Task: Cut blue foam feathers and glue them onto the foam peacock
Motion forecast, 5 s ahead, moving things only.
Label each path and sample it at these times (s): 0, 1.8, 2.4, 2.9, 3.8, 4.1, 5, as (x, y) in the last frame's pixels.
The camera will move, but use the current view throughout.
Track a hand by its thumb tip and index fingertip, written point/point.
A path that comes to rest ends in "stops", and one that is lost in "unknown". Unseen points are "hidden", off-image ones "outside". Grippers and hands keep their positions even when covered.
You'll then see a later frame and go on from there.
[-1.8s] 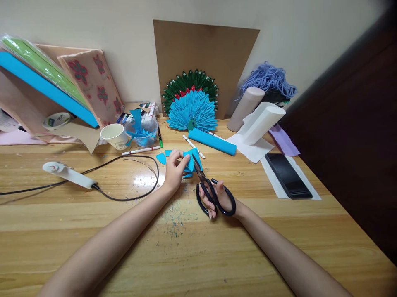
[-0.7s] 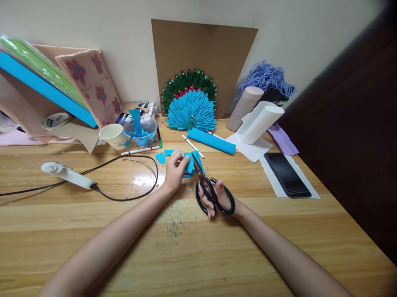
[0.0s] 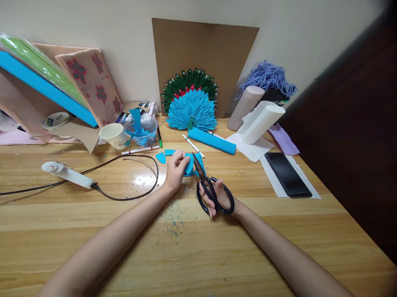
small blue foam piece: (191, 163) (187, 155) (194, 162) (191, 159) (186, 154) stops
left hand: (189, 156)/(184, 165) (185, 151)/(184, 151) (199, 159)/(194, 159) unknown
right hand: (217, 178)/(202, 193) (223, 171)/(196, 193) (225, 165)/(201, 186) (220, 169)/(198, 198) stops

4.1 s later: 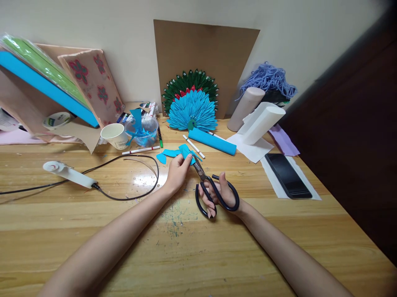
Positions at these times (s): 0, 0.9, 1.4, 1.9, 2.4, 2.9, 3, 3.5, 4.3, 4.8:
small blue foam piece: (187, 153) (187, 154) (186, 153) (187, 151) (190, 152) (192, 154) (192, 154) (193, 154) (194, 155) (197, 158)
left hand: (192, 154)/(187, 165) (193, 154)/(186, 166) (189, 152)/(185, 166) (192, 155)/(186, 165) (193, 157)/(189, 166) (197, 159)/(195, 165) (197, 159)/(195, 166) (196, 159)/(194, 165) (194, 158)/(189, 166) (197, 160)/(191, 171)
right hand: (222, 169)/(200, 194) (220, 170)/(200, 194) (215, 176)/(202, 195) (212, 177)/(202, 194) (220, 174)/(201, 194) (219, 175)/(201, 193) (217, 176)/(200, 193) (220, 176)/(201, 192) stops

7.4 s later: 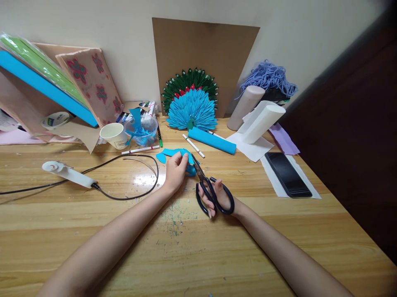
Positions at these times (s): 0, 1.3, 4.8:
black scissors: (208, 187) (209, 185) (240, 162)
blue foam peacock: (192, 111) (192, 111) (228, 103)
small blue foam piece: (188, 157) (181, 151) hidden
white marker pen: (194, 146) (194, 146) (200, 138)
left hand: (189, 153)/(184, 165) (182, 148)/(178, 160) (201, 154)/(205, 148)
right hand: (216, 179)/(200, 195) (217, 175)/(202, 191) (250, 118)/(248, 117)

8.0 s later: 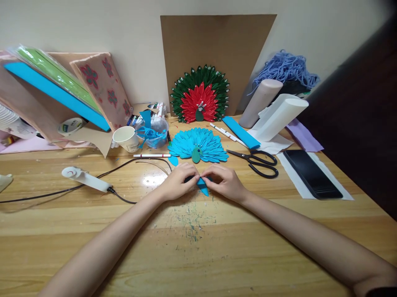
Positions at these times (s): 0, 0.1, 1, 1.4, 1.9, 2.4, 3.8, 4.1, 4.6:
small blue foam piece: (201, 181) (202, 181) (202, 179) (202, 178) (201, 173) (201, 174) (205, 175) (204, 175) (201, 170)
left hand: (201, 177)/(200, 183) (201, 177)/(199, 183) (197, 177)/(198, 180) (198, 175)/(198, 179) (198, 169)/(199, 184) (201, 175)/(202, 182) (200, 180)/(196, 186) (198, 179)/(193, 185) (197, 172)/(193, 180)
right hand: (204, 179)/(202, 179) (204, 179)/(202, 178) (206, 174)/(206, 175) (205, 174)/(205, 176) (206, 177)/(204, 176) (207, 176)/(205, 176) (203, 180)/(204, 179) (204, 178)/(207, 177) (207, 172)/(208, 169)

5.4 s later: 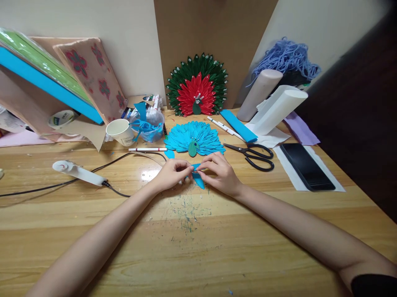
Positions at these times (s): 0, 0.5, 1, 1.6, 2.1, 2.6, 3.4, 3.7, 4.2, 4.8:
left hand: (196, 167)/(193, 178) (195, 167)/(193, 178) (195, 169)/(192, 179) (197, 172)/(190, 179) (196, 173)/(191, 180) (192, 174)/(188, 181) (198, 172)/(199, 174) (197, 172)/(198, 175) (196, 171)/(196, 177) (196, 170)/(198, 170)

